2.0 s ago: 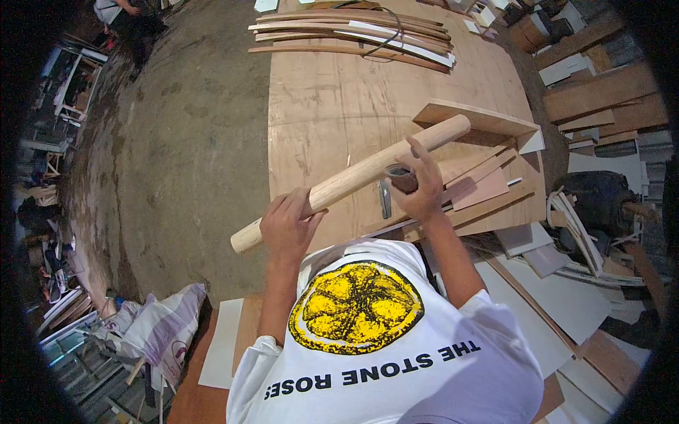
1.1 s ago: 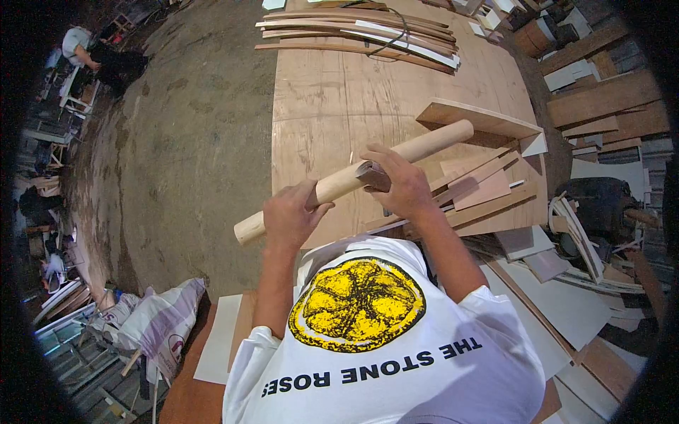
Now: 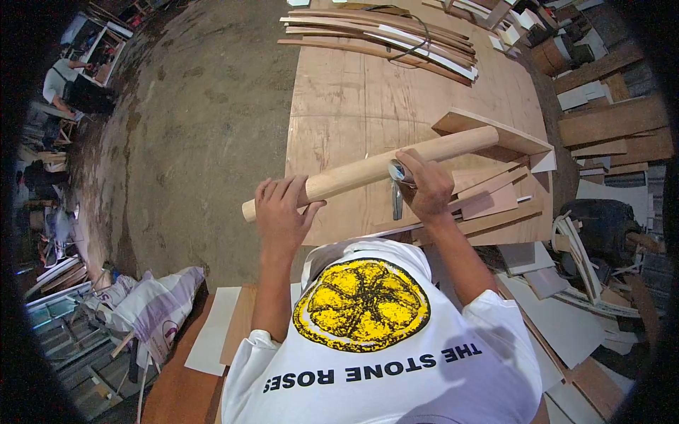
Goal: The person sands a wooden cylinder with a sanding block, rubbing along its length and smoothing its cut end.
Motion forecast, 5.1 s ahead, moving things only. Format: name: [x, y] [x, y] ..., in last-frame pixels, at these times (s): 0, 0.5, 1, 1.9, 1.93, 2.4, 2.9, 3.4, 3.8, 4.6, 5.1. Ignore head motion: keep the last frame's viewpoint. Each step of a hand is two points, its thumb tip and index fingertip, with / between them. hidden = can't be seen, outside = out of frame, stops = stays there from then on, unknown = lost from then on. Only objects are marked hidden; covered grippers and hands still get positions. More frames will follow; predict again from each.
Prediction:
wooden cylinder: [366, 171] [361, 183] [363, 186] [361, 176] [361, 177] [360, 172] [368, 187] [371, 198] [363, 202] [352, 211] [354, 215]
brown sanding block: [401, 173] [462, 148] [462, 150] [473, 149] [474, 150] [472, 169] [490, 191] [506, 193] [488, 181] [367, 193] [365, 202]
left hand: [319, 205]/[303, 177] [300, 212]/[289, 194] [297, 218]/[289, 200] [282, 207]/[274, 197] [282, 206]/[274, 197] [305, 199]/[294, 178] [351, 206]/[356, 169] [360, 215]/[359, 178] [364, 222]/[355, 190] [360, 216]/[343, 207] [361, 220]/[344, 216]
right hand: [397, 174]/[399, 152] [446, 144]/[478, 129] [446, 150]/[464, 144] [450, 148]/[456, 141] [450, 148]/[457, 137] [441, 162]/[455, 133] [457, 185]/[472, 148] [477, 186]/[489, 153] [458, 175]/[466, 154] [365, 196]/[366, 185] [365, 196]/[361, 192]

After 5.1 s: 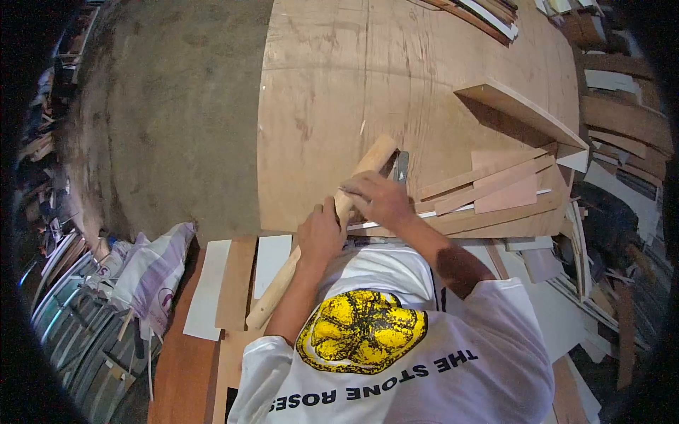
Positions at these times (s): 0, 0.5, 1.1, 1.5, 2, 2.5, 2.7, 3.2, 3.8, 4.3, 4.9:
wooden cylinder: [341, 204] [340, 208] [344, 209] [345, 211] [346, 208] [343, 206] [345, 208] [347, 207] [347, 207] [349, 206] [350, 214]
brown sanding block: [354, 194] [364, 186] [387, 153] [386, 149] [392, 142] [378, 159] [374, 166] [397, 143] [373, 179] [375, 182] [395, 160]
left hand: [349, 212]/[328, 203] [345, 222]/[330, 197] [349, 223]/[333, 201] [349, 226]/[334, 202] [348, 225]/[334, 200] [345, 223]/[332, 196] [345, 227]/[334, 201] [346, 229]/[337, 200] [345, 226]/[336, 198] [345, 228]/[337, 202] [347, 233]/[340, 206]
right hand: [355, 187]/[350, 180] [361, 184]/[355, 173] [380, 155]/[378, 143] [381, 153]/[381, 142] [388, 144]/[387, 136] [372, 161]/[370, 151] [372, 164]/[371, 155] [392, 147]/[391, 140] [373, 176]/[372, 167] [372, 180]/[371, 171] [390, 163]/[391, 153]

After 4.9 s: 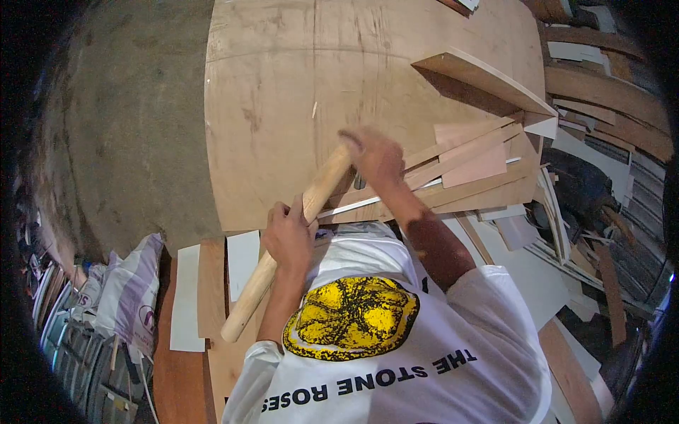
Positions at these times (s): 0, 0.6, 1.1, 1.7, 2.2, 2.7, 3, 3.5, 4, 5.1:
wooden cylinder: [311, 204] [296, 197] [287, 198] [279, 197] [278, 194] [277, 194] [277, 195] [272, 187] [271, 181] [282, 181]
brown sanding block: [352, 141] [330, 151] [322, 165] [328, 159] [306, 175] [323, 162] [309, 176] [358, 155] [313, 154] [290, 171]
left hand: [310, 224]/[299, 196] [300, 210]/[282, 193] [292, 209]/[279, 193] [283, 206]/[273, 195] [281, 201]/[275, 194] [279, 200]/[273, 194] [282, 202]/[273, 194] [279, 199]/[269, 184] [272, 196]/[264, 166] [287, 192]/[278, 166]
right hand: [347, 145]/[347, 134] [329, 152]/[330, 141] [320, 165]/[321, 154] [321, 157]/[322, 148] [302, 173]/[301, 163] [316, 164]/[316, 154] [302, 172]/[304, 160] [350, 156]/[358, 151] [302, 159]/[314, 138] [294, 169]/[291, 157]

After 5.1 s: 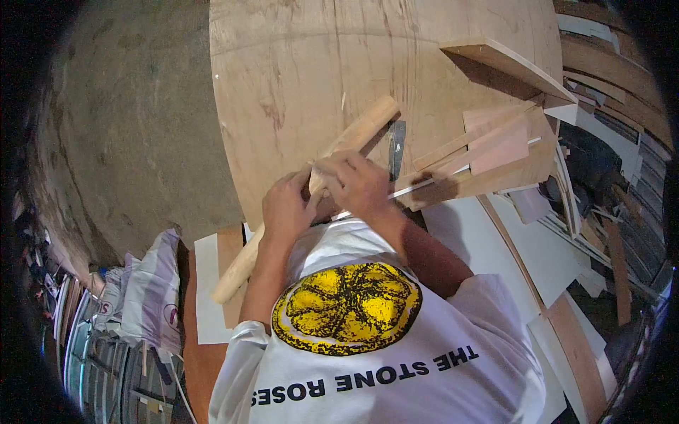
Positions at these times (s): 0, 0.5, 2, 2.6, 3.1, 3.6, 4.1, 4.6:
wooden cylinder: [316, 180] [320, 182] [327, 183] [329, 187] [329, 182] [330, 181] [326, 185] [329, 187]
brown sanding block: [327, 173] [360, 151] [352, 180] [388, 129] [374, 148] [355, 173] [362, 162] [383, 133]
left hand: [323, 193]/[310, 165] [328, 194]/[313, 167] [337, 194]/[327, 171] stops
right hand: [331, 170]/[327, 157] [356, 150]/[355, 137] [346, 176]/[347, 166] [377, 136]/[379, 127] [362, 151]/[363, 142] [352, 165]/[352, 155] [360, 157]/[358, 147] [374, 142]/[375, 132]

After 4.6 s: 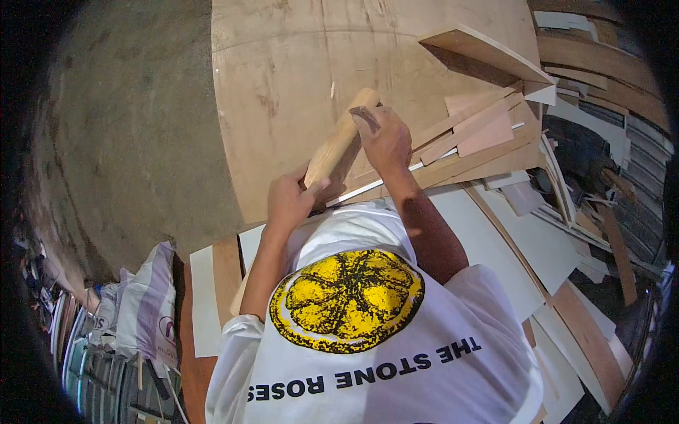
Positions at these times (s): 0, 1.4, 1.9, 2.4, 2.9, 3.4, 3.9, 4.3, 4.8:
brown sanding block: [365, 118] [346, 154] [348, 143] [358, 127] [362, 133] [345, 158] [345, 155] [347, 155] [362, 131]
right hand: [357, 126]/[358, 117] [340, 152]/[337, 143] [346, 141]/[347, 133] [353, 133]/[352, 123] [355, 134]/[355, 126] [341, 153]/[339, 145] [341, 152]/[340, 142] [342, 154]/[340, 144] [359, 134]/[358, 126]

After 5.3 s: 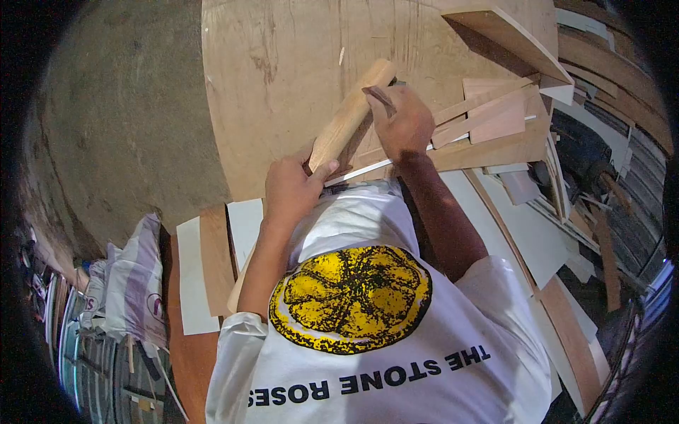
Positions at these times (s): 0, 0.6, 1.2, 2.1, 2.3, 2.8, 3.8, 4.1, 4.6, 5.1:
brown sanding block: [380, 100] [355, 137] [384, 96] [385, 101] [360, 137] [376, 106] [376, 116] [380, 108] [379, 111] [356, 140]
right hand: [374, 104]/[375, 96] [352, 134]/[349, 124] [384, 99]/[384, 90] [379, 106]/[375, 97] [358, 133]/[354, 124] [372, 114]/[366, 104] [372, 117]/[370, 107] [374, 111]/[372, 103] [371, 113]/[373, 105] [352, 137]/[348, 124]

